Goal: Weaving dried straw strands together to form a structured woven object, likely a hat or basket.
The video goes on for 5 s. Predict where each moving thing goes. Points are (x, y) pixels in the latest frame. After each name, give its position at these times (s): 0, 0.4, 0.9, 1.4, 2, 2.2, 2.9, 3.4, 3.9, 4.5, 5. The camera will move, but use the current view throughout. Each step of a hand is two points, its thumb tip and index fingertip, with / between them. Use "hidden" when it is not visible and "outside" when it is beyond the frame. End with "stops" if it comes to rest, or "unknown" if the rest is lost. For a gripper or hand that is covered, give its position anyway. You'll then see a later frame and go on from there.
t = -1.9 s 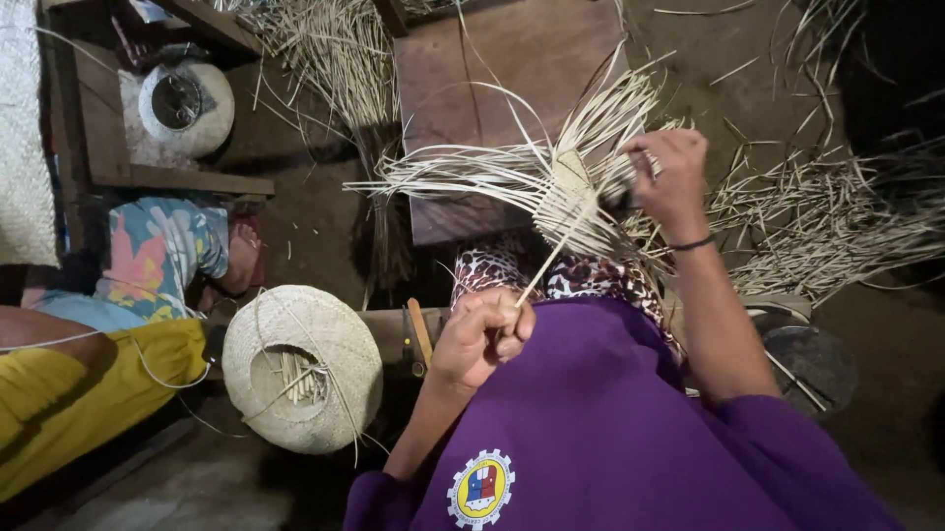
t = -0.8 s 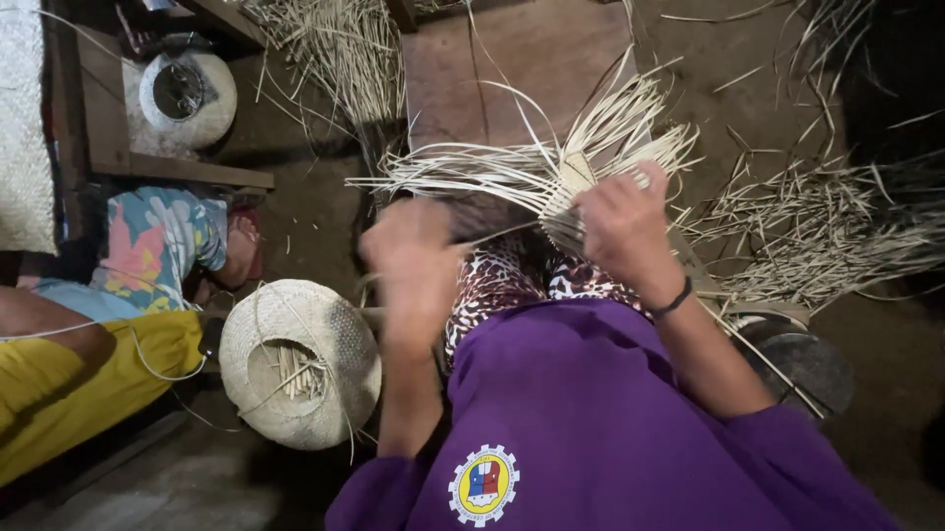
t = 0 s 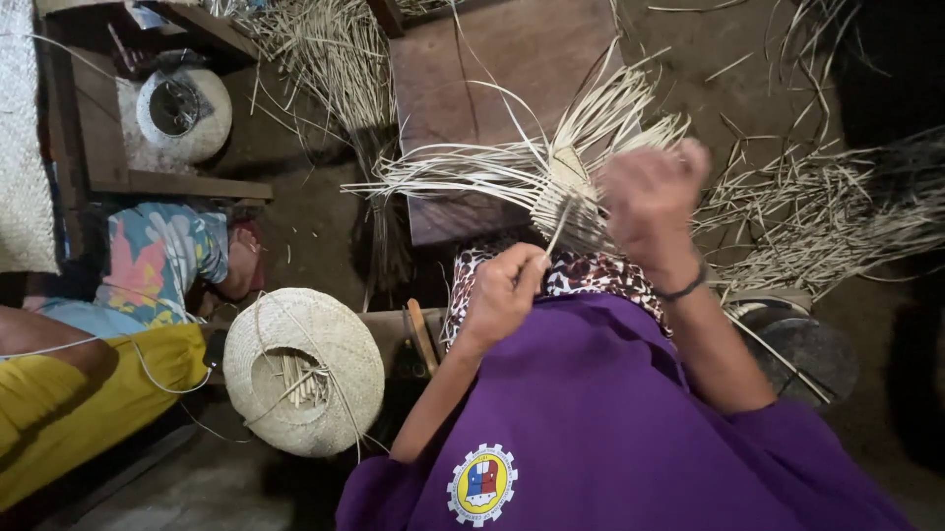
long dried straw strand: (558, 232) (570, 228) (607, 228) (649, 249) (532, 268) (532, 269) (550, 242) (547, 235) (548, 260) (546, 246) (542, 225)
left hand: (545, 260)/(550, 269) (567, 237)/(566, 232) (611, 263)/(601, 267) (615, 314)/(612, 322) (542, 252)/(544, 262) (536, 260)/(538, 272) (531, 276)/(533, 288) (536, 277)/(534, 291) (541, 276)/(528, 285) (542, 283)/(538, 308) (515, 268)/(514, 286)
right hand: (605, 175)/(603, 178) (573, 229)/(571, 227) (610, 227)/(605, 222) (698, 154)/(695, 148) (548, 242)/(534, 243) (543, 238)/(532, 240) (599, 228)/(582, 173) (572, 199)/(554, 201) (558, 251)/(531, 242) (563, 212)/(554, 219) (630, 180)/(618, 152)

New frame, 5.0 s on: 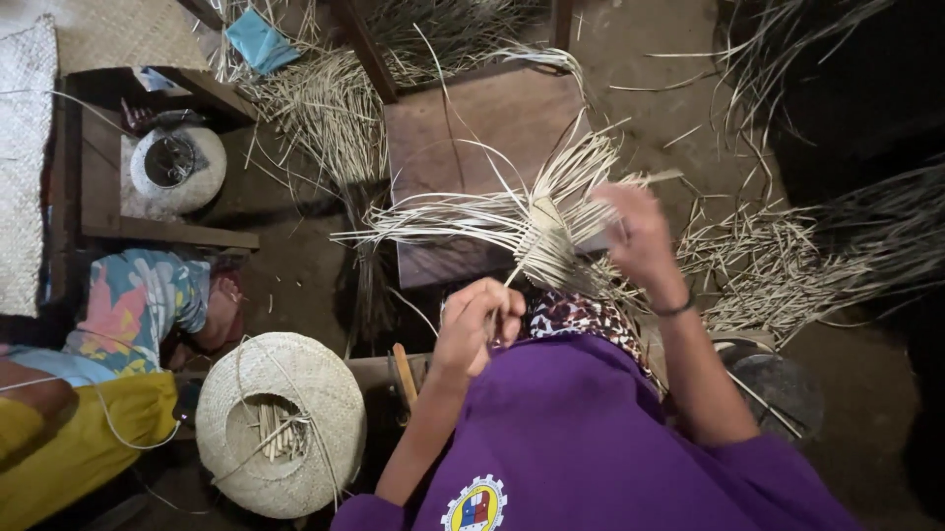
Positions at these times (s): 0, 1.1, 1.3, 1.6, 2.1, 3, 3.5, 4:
long dried straw strand: (526, 260) (547, 261) (509, 282) (513, 287) (521, 260) (582, 266) (514, 286) (548, 268)
left hand: (503, 297)/(503, 313) (515, 318)/(508, 328) (517, 303)/(504, 306) (512, 304)/(504, 313) (499, 274)/(472, 246) (548, 337)/(541, 354) (519, 291)/(527, 297) (538, 312)/(548, 318)
right hand: (601, 220)/(589, 196) (624, 176)/(607, 166) (517, 288)/(507, 286) (525, 280)/(518, 282) (577, 236)/(559, 231) (661, 187)/(645, 178) (529, 284)/(514, 279) (567, 223)/(551, 229)

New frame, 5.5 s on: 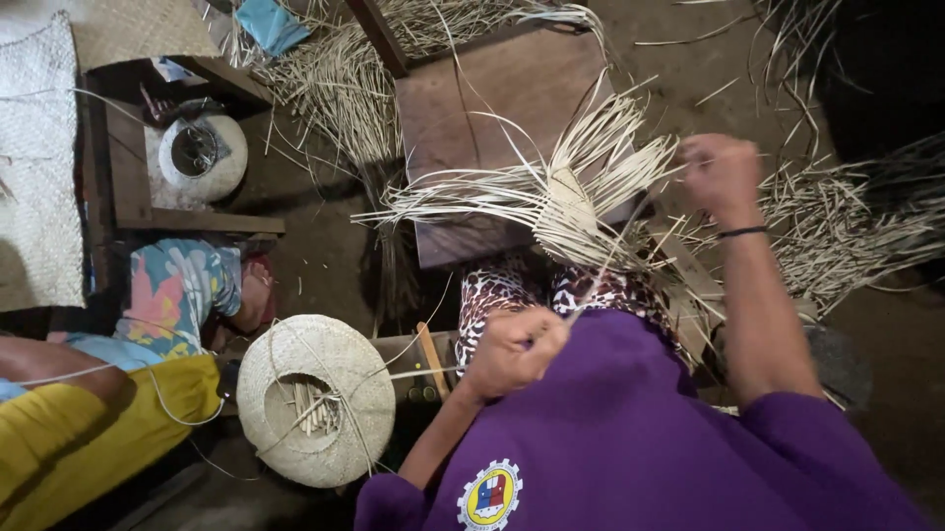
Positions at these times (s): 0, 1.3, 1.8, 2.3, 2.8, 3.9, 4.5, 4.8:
long dried straw strand: (613, 254) (559, 230) (566, 228) (559, 244) (484, 233) (585, 221) (552, 243) (566, 236)
left hand: (570, 330)/(567, 349) (545, 266)/(554, 274) (564, 255)/(561, 231) (544, 273)/(545, 268) (243, 293)/(264, 307) (532, 257)/(531, 271) (547, 251)/(543, 268) (550, 277)/(533, 299)
right hand: (696, 162)/(684, 159) (611, 165)/(588, 185) (581, 225)/(576, 211) (579, 229)/(571, 228) (740, 173)/(725, 170) (665, 192)/(651, 177) (564, 238)/(550, 240) (606, 191)/(588, 196)

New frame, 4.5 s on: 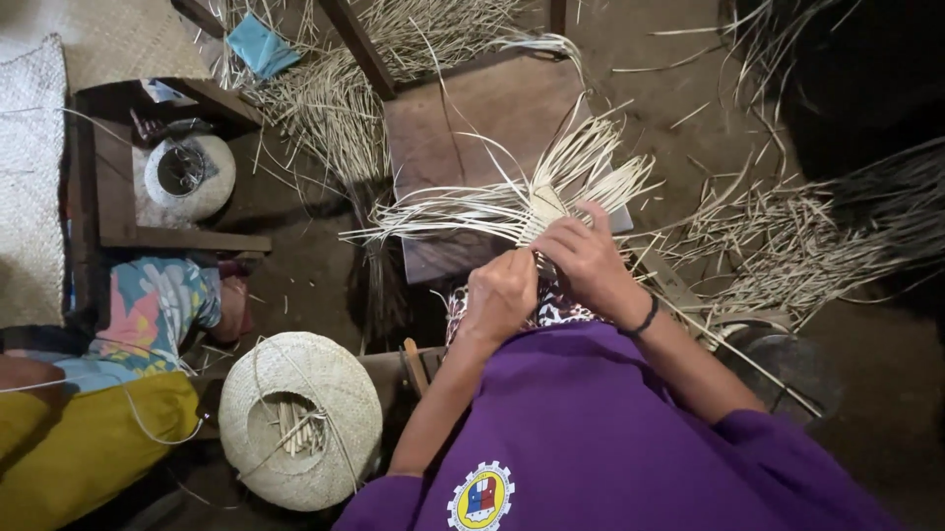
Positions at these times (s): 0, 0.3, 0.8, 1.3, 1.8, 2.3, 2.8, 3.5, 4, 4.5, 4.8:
long dried straw strand: (533, 251) (546, 244) (548, 251) (507, 282) (532, 241) (525, 269) (506, 245) (525, 254) (542, 248) (563, 246) (579, 258)
left hand: (528, 259)/(525, 275) (531, 283)/(515, 305) (465, 327)/(464, 337) (508, 291)/(494, 313) (467, 312)/(465, 321) (516, 279)/(521, 276) (443, 268)/(438, 271) (519, 264)/(521, 264) (546, 274)/(536, 281) (550, 307)/(548, 312) (553, 329)/(551, 335)
right hand: (544, 246)/(531, 248) (583, 202)/(566, 206) (660, 171)/(656, 163) (515, 268)/(507, 274) (657, 199)/(647, 177) (526, 274)/(521, 276) (588, 229)/(581, 229) (534, 252)/(530, 252) (543, 221)/(542, 227) (599, 186)/(584, 182) (628, 169)/(620, 165)

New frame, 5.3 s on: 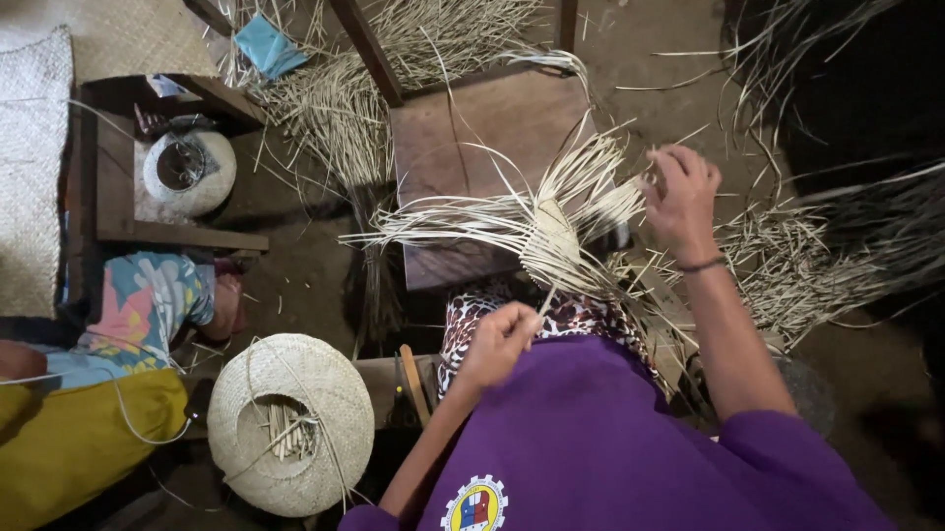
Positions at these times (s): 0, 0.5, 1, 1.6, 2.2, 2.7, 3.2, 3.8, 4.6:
long dried straw strand: (569, 268) (553, 263) (585, 264) (614, 258) (630, 248) (638, 228) (503, 279) (570, 269) (523, 279)
left hand: (538, 321)/(541, 330) (553, 276)/(557, 279) (565, 305)/(570, 312) (564, 343)/(571, 348) (559, 344)/(561, 355) (536, 333)/(537, 341) (508, 283)/(513, 289) (520, 340)/(512, 352) (527, 289)/(519, 299)
right hand: (639, 180)/(649, 158) (557, 260)/(555, 274) (604, 214)/(593, 218) (670, 164)/(659, 165) (699, 147)/(691, 146) (809, 120)/(801, 108) (514, 273)/(506, 274) (660, 168)/(649, 164) (532, 276)/(519, 274)

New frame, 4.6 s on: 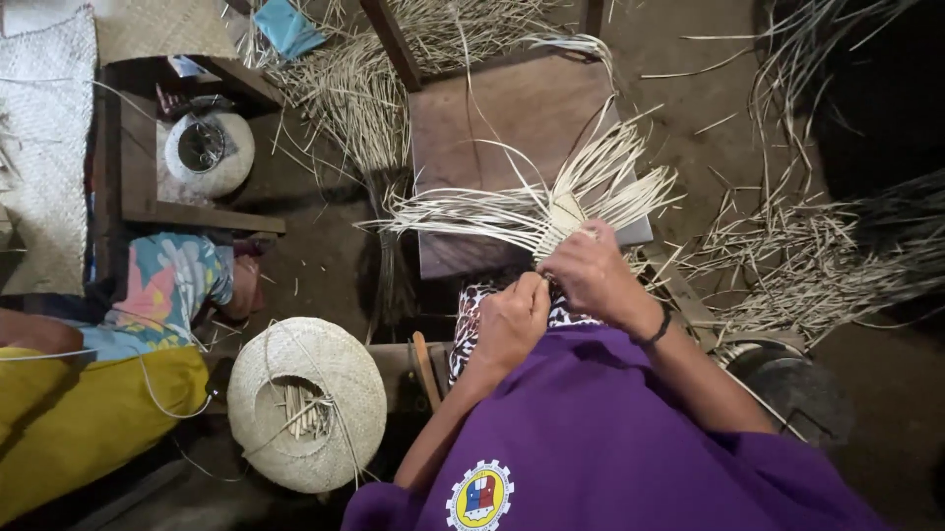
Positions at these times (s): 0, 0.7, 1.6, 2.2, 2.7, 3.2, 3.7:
long dried straw strand: (540, 274) (535, 267) (523, 238) (545, 251) (607, 215) (552, 231) (547, 242)
left hand: (545, 286)/(536, 295) (489, 310)/(494, 324) (408, 282)/(421, 282) (536, 271)/(544, 264) (428, 248)/(435, 268) (519, 253)/(526, 241) (529, 260)/(528, 255)
right hand: (550, 272)/(537, 270) (738, 168)/(733, 152) (686, 204)/(675, 200) (551, 253)/(549, 254) (818, 175)/(815, 183) (591, 228)/(578, 225) (562, 232)/(558, 240)

